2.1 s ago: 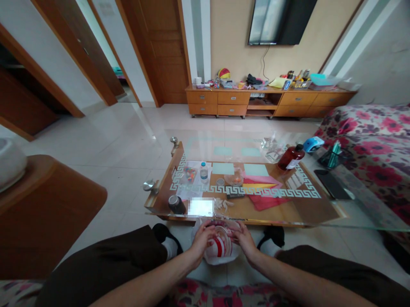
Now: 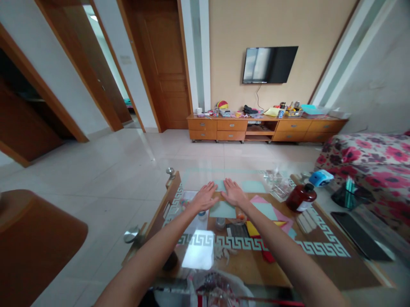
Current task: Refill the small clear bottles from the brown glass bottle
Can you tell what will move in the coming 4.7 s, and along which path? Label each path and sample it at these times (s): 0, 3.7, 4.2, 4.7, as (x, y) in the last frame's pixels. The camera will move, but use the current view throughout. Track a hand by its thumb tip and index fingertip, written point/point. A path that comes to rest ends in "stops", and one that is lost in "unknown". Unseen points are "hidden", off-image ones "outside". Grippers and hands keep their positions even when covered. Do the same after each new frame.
brown glass bottle: (301, 198) (301, 198) (301, 198) (284, 203)

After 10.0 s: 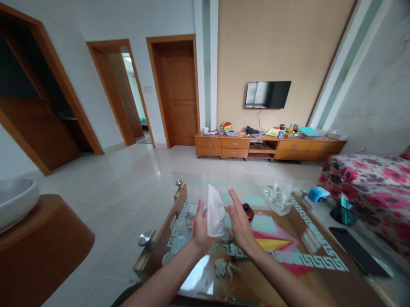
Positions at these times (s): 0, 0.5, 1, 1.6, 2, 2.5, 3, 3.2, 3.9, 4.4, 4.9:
brown glass bottle: (247, 214) (247, 214) (247, 214) (247, 214) (247, 214) (247, 214) (247, 214) (247, 214) (251, 221) (214, 197) (156, 208)
white paper tissue: (215, 213) (205, 225) (191, 239) (210, 227) (207, 219) (224, 235) (221, 221) (227, 218) (289, 207) (291, 228) (207, 247)
left hand: (206, 202)/(220, 200) (227, 218)/(231, 208) unknown

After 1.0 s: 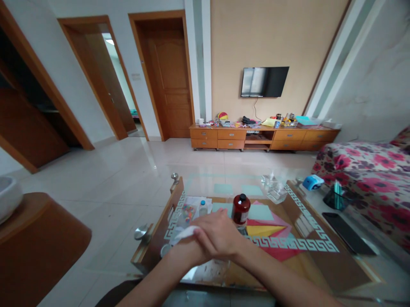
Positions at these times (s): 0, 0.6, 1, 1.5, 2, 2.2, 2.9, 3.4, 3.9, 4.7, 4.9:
brown glass bottle: (240, 210) (240, 210) (240, 210) (240, 210) (240, 210) (240, 210) (248, 213) (209, 190) (146, 203) (163, 201) (166, 201)
white paper tissue: (184, 234) (205, 220) (202, 212) (220, 227) (217, 213) (223, 210) (286, 195) (286, 216) (203, 238) (223, 212) (202, 233)
right hand: (199, 234)/(192, 229) (242, 205)/(216, 190) (223, 199)/(213, 200) (221, 210)/(210, 210) (223, 219)/(218, 218) (227, 212)/(223, 209) (290, 202)/(284, 198) (289, 216)/(287, 217) (206, 239)/(201, 238) (228, 215)/(224, 212) (207, 236)/(200, 234)

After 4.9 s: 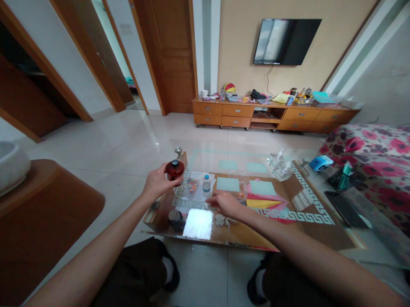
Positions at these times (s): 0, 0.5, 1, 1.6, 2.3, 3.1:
brown glass bottle: (174, 171) (170, 174) (171, 176) (156, 178) (147, 175) (160, 178)
white paper tissue: (209, 203) (244, 245) (309, 226) (269, 253) (161, 238) (258, 228)
left hand: (182, 179)/(174, 165) (176, 182)/(169, 170) (177, 184)/(169, 173) (168, 184)/(160, 172) (163, 181)/(154, 171) (173, 183)/(165, 172)
right hand: (214, 206)/(206, 204) (251, 244)/(240, 248) (311, 228)/(314, 226) (265, 251)/(271, 251) (159, 238)/(164, 238) (251, 227)/(253, 230)

